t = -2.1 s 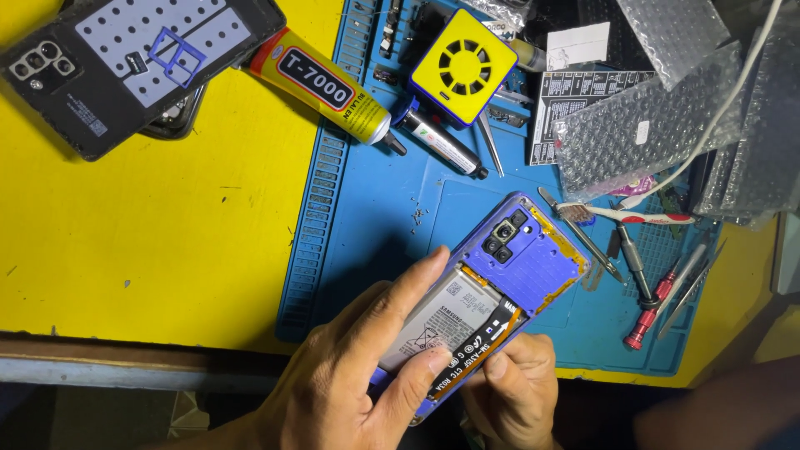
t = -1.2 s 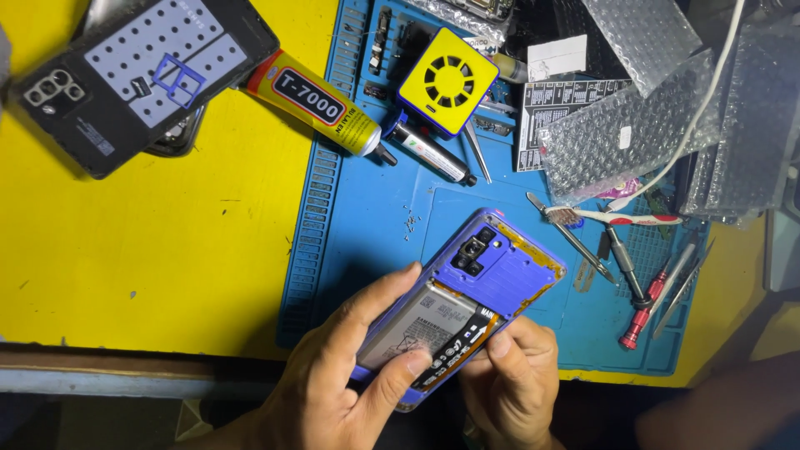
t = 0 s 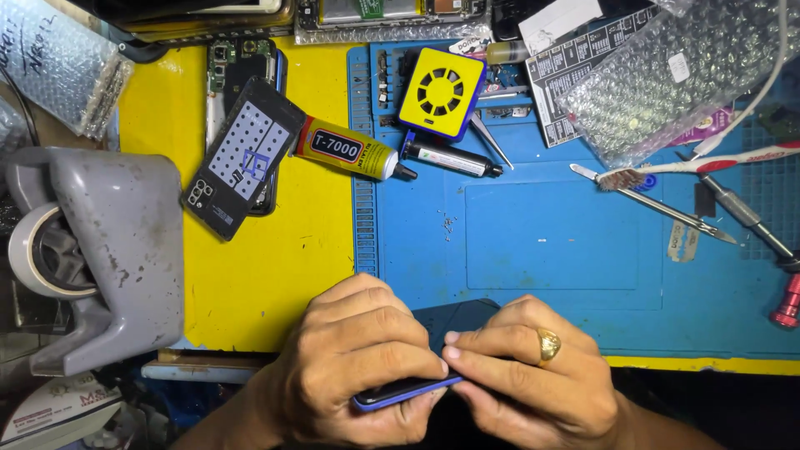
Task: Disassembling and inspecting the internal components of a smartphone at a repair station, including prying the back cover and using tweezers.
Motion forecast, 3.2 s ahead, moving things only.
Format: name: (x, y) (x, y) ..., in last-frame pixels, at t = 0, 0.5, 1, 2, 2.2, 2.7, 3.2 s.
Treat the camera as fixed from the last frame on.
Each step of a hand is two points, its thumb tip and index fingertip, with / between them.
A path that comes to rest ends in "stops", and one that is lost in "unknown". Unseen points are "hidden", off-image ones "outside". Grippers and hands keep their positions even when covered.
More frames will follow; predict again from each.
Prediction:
smartphone body with exposed battery: (431, 356) (431, 354) (434, 355) (438, 350) (442, 346) (511, 258) (543, 250)
purple phone midframe: (422, 378) (423, 379) (426, 378) (431, 369) (435, 363) (511, 258) (544, 246)
left hand: (451, 377)/(440, 368) (447, 381)/(440, 374) (452, 389)/(442, 373) (463, 371)/(455, 356) (443, 361)/(459, 348) (510, 374)/(537, 343) (542, 261)/(515, 177)
right hand: (455, 382)/(449, 351) (455, 385)/(447, 356) (464, 384)/(450, 353) (471, 373)/(460, 341) (479, 363)/(473, 332) (552, 276)/(528, 223) (554, 263)/(553, 201)

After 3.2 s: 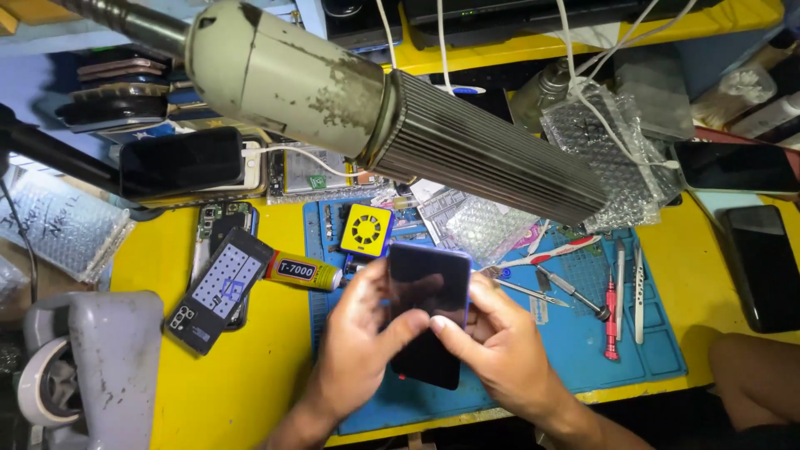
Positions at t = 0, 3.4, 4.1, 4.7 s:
smartphone body with exposed battery: (428, 315) (442, 354) (415, 341) (418, 349)
purple phone midframe: (428, 312) hidden (418, 331) (422, 342)
left hand: (425, 321)/(406, 275) (413, 415)/(421, 395) (459, 362)/(422, 338) (437, 369)/(410, 341)
right hand: (435, 322)/(430, 286) (472, 311)/(460, 301) (462, 342)/(455, 322) (467, 360)/(459, 345)

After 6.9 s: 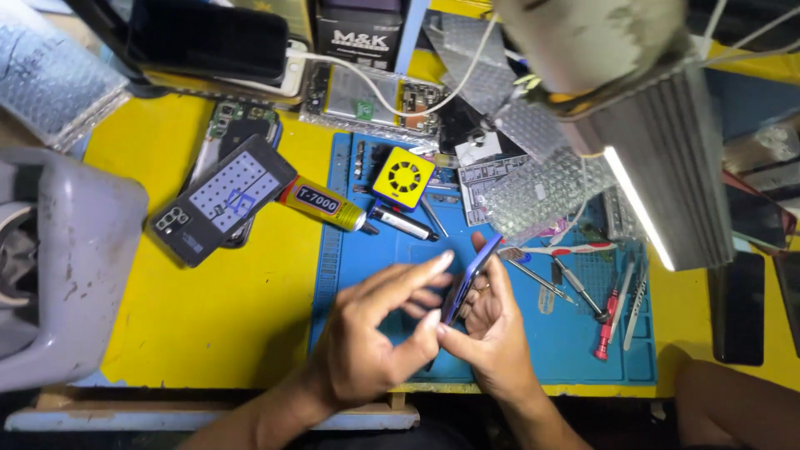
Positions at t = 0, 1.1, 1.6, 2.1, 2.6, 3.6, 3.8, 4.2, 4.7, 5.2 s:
smartphone body with exposed battery: (462, 294) (426, 334) (382, 350) (397, 332) (445, 281) (466, 301) stops
purple phone midframe: (465, 290) (426, 320) (384, 340) (398, 326) (436, 272) (466, 302) stops
left hand: (432, 323)/(450, 264) (389, 328)/(419, 316) (349, 347)/(376, 339) (391, 342)/(404, 319) (413, 303)/(410, 286) (422, 334)/(438, 313) (421, 332)/(438, 314) (417, 330)/(437, 312) (416, 321)/(431, 312) (427, 312)/(436, 308)
right hand: (432, 326)/(478, 236) (406, 354)/(429, 288) (394, 358)/(403, 301) (417, 326)/(419, 287) (532, 287)/(559, 274) (511, 283)/(511, 236) (508, 282)/(510, 236) (499, 286)/(511, 236) (490, 287)/(507, 236) (472, 294)/(503, 237)

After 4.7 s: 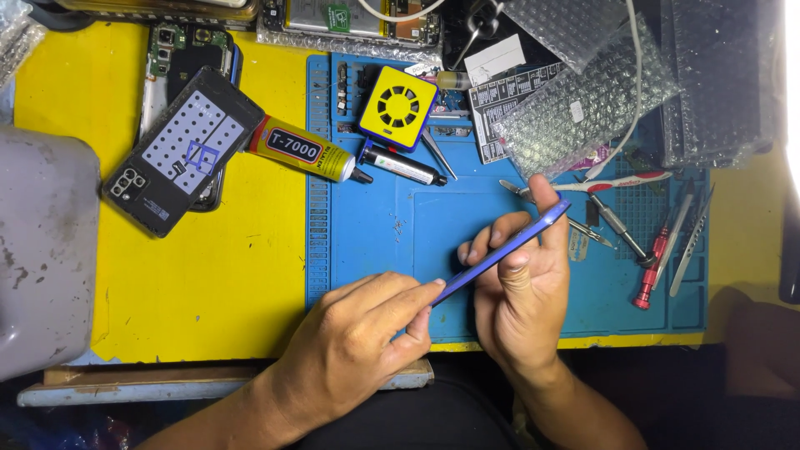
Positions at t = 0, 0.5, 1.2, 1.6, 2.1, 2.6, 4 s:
smartphone body with exposed battery: (481, 267) (482, 268) (476, 263) (516, 245) (518, 273) (522, 278) (548, 270)
purple phone midframe: (481, 267) (482, 268) (477, 260) (524, 234) (517, 272) (520, 277) (445, 245)
left hand: (422, 299)/(439, 289) (434, 290)/(445, 287) (470, 273)/(512, 234) (514, 272)/(541, 234) (546, 305)/(568, 226) (571, 322)/(601, 222) (463, 297)/(487, 210)
right hand: (516, 256)/(538, 181) (492, 268)/(533, 183) (454, 290)/(528, 180) (448, 280)/(550, 191) (503, 324)/(550, 195) (518, 313)/(526, 246) (610, 263)/(539, 221)

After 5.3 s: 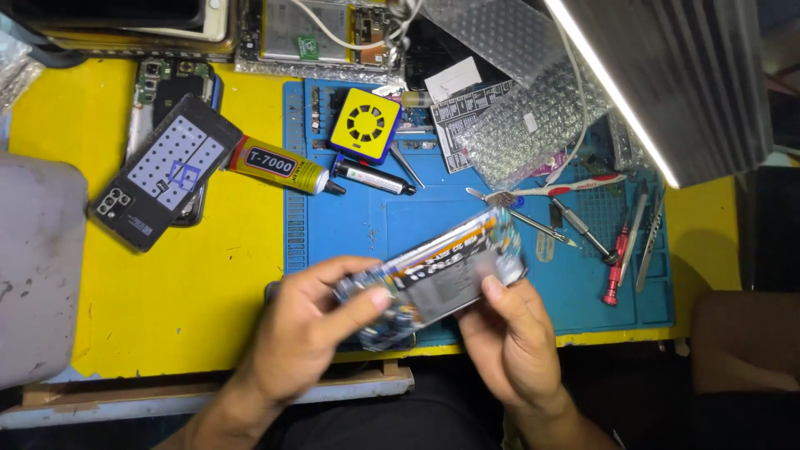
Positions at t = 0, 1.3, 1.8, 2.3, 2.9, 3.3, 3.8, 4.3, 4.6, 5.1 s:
smartphone body with exposed battery: (431, 278) (317, 249) (330, 251) (336, 264) (345, 272) (357, 282) (361, 292) (370, 304) (371, 306) (376, 317)
left hand: (386, 298)/(391, 275) (329, 267)/(333, 234) (348, 279)/(339, 254) (357, 296)/(339, 266) (364, 301)/(354, 269) (372, 309)/(360, 275) (375, 315)/(364, 277) (379, 326)/(377, 288) (381, 331)/(371, 292) (406, 334)/(359, 282)

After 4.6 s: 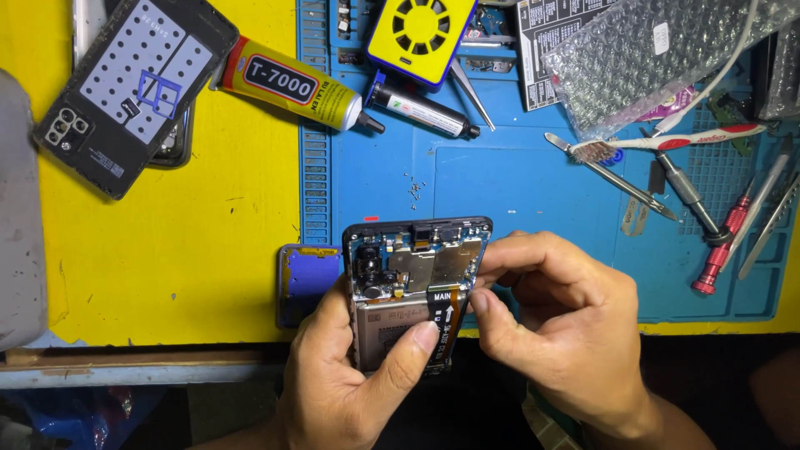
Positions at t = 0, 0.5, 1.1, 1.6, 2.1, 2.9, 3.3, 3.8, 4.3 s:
smartphone body with exposed battery: (412, 297) (418, 311) (414, 303) (418, 303) (363, 290) (283, 298) (283, 280) (311, 285) (394, 282)
yellow and blue fan box: (420, 31) (420, 31) (420, 31) (420, 31) (420, 31) (328, 1) outside stops
pointed metal tweezers: (471, 95) (471, 95) (471, 95) (471, 95) (471, 95) (437, 44) (418, 17) (500, 92) (579, 202)
left hand: (427, 334)/(412, 277) (456, 335)/(396, 262) (460, 338)/(425, 271) (456, 331)/(395, 245) (407, 313)/(381, 255) (260, 307)/(282, 237) (242, 313)/(290, 234) (237, 299)/(344, 227) (313, 252)/(446, 249)
right hand: (468, 296)/(475, 264) (469, 311)/(480, 301) (476, 312)/(476, 290) (470, 307)/(479, 294) (533, 168)/(529, 155) (329, 79)/outside (421, 58)/(431, 22) (484, 88)/(477, 28) (583, 206)/(587, 169)

